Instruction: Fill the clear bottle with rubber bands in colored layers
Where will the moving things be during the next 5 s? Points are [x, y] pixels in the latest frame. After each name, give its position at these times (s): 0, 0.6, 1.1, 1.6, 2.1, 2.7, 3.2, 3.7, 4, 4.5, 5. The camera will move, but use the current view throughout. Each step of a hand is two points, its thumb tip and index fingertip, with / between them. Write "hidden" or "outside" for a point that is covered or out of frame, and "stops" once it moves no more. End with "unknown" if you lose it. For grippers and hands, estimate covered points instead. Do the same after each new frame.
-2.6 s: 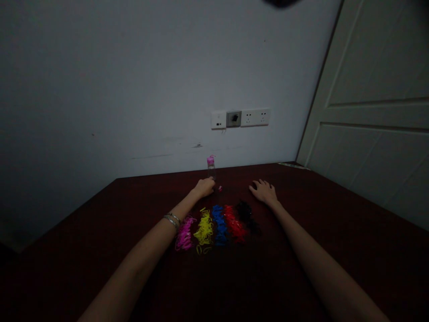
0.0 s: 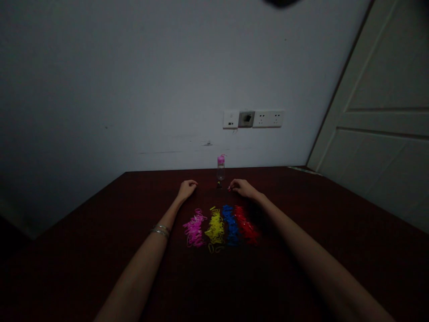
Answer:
pink rubber band: [229, 189] [230, 189] [229, 188] [229, 188] [229, 188] hidden hidden [231, 188] [232, 188] [233, 189] [220, 192]
left hand: [194, 186]/[198, 185] [196, 185]/[199, 185] [197, 185]/[199, 185] [197, 185]/[199, 186] [211, 184]/[209, 185] [231, 188]/[226, 190] [232, 188]/[228, 189] [230, 188]/[230, 188] [230, 189]/[231, 189] [231, 189]/[230, 190] [216, 194]/[217, 194]
right hand: [235, 190]/[230, 188] [234, 189]/[229, 188] [244, 197]/[237, 195] [258, 194]/[254, 193] stops

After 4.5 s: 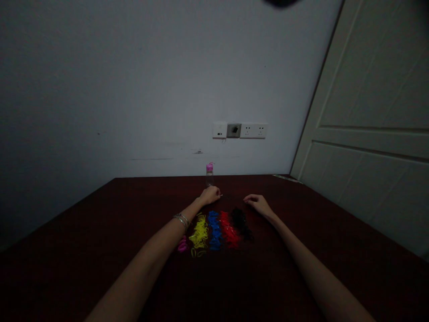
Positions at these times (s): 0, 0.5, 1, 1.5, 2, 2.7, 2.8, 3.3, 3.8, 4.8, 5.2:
pink rubber band: [221, 196] [208, 199] [185, 220] hidden hidden hidden hidden hidden hidden hidden hidden
left hand: [219, 196]/[219, 197] [205, 200]/[206, 201] [183, 219]/[186, 221] [177, 216]/[182, 215] [174, 193]/[176, 192] stops
right hand: [247, 202]/[244, 202] [247, 201]/[244, 201] [247, 201]/[245, 201] [247, 201]/[245, 201] [247, 201]/[245, 201] [237, 194]/[234, 192] [233, 194]/[229, 191] [222, 194]/[217, 192] [221, 194]/[217, 190] [228, 197]/[220, 195] [249, 201]/[246, 197]

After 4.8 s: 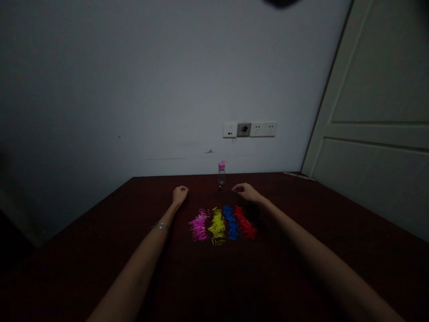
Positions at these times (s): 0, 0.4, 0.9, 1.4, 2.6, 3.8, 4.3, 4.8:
left hand: [186, 190]/[188, 190] [187, 190]/[188, 190] [193, 191]/[193, 190] [215, 192]/[215, 192] [226, 193]/[227, 194] [213, 188]/[214, 187] unknown
right hand: [240, 194]/[232, 192] [261, 197]/[257, 193] [260, 198]/[258, 194] [261, 198]/[258, 194] [260, 198]/[258, 194] [260, 198]/[258, 194] stops

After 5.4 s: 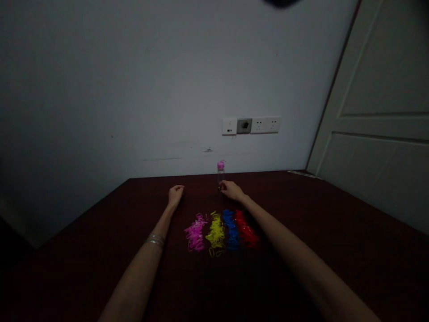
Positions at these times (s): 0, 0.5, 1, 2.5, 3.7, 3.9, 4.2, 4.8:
yellow rubber band: [219, 188] [219, 188] [221, 188] hidden [213, 198] [213, 198] [213, 198] hidden
left hand: [182, 189]/[185, 187] [183, 190]/[185, 188] [183, 189]/[186, 188] [218, 194]/[217, 192] [209, 192]/[208, 190] [205, 193]/[205, 193] [205, 195]/[205, 194] [214, 200]/[211, 199]
right hand: [223, 191]/[220, 187] [222, 189]/[220, 185] [223, 188]/[219, 183] [220, 189]/[216, 182] [231, 198]/[225, 190] [233, 208]/[225, 200] [233, 212]/[225, 204] [258, 198]/[256, 192]

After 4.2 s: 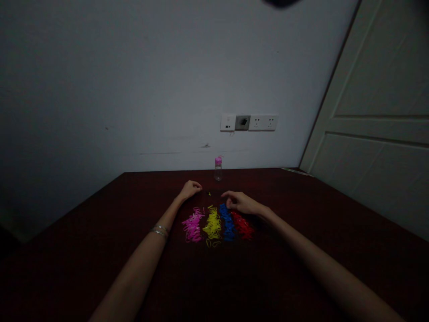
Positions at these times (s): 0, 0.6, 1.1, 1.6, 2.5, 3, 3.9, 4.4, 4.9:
yellow rubber band: [209, 193] hidden hidden hidden [210, 210] hidden hidden hidden hidden
left hand: [201, 190]/[202, 189] [211, 195]/[208, 194] [209, 191]/[210, 192] [211, 181]/[211, 181] [211, 213]/[212, 213] [204, 186]/[203, 190] [188, 179]/[190, 186] stops
right hand: [229, 206]/[222, 199] [253, 194]/[251, 188] [254, 194]/[251, 189] [254, 194]/[250, 189] [253, 195]/[249, 191] [253, 195]/[248, 192] [238, 186]/[233, 185] [214, 190]/[210, 189] [212, 192]/[209, 188]

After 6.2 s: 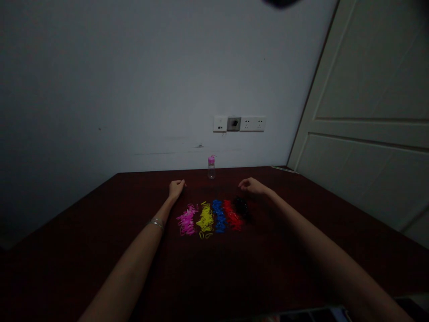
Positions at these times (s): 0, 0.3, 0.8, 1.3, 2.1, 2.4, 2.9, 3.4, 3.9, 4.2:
clear bottle with pink cap: [211, 167] [211, 167] [211, 167] [211, 167] [211, 167] [211, 168] [209, 167] [210, 170] [213, 180] [212, 181]
left hand: [184, 182]/[186, 186] [185, 182]/[187, 187] [184, 182]/[187, 187] [184, 181]/[186, 187] [205, 171]/[198, 167] [216, 168]/[205, 161] [213, 167]/[210, 165] [214, 173]/[213, 169] [218, 184]/[216, 178] [218, 185]/[215, 179]
right hand: [245, 191]/[239, 189] [247, 190]/[243, 187] [246, 190]/[244, 187] [247, 191]/[244, 188] [247, 192]/[244, 188] [246, 191]/[243, 188] [246, 191]/[243, 188] [240, 182]/[235, 174] [209, 171]/[217, 167] [208, 171]/[215, 168]

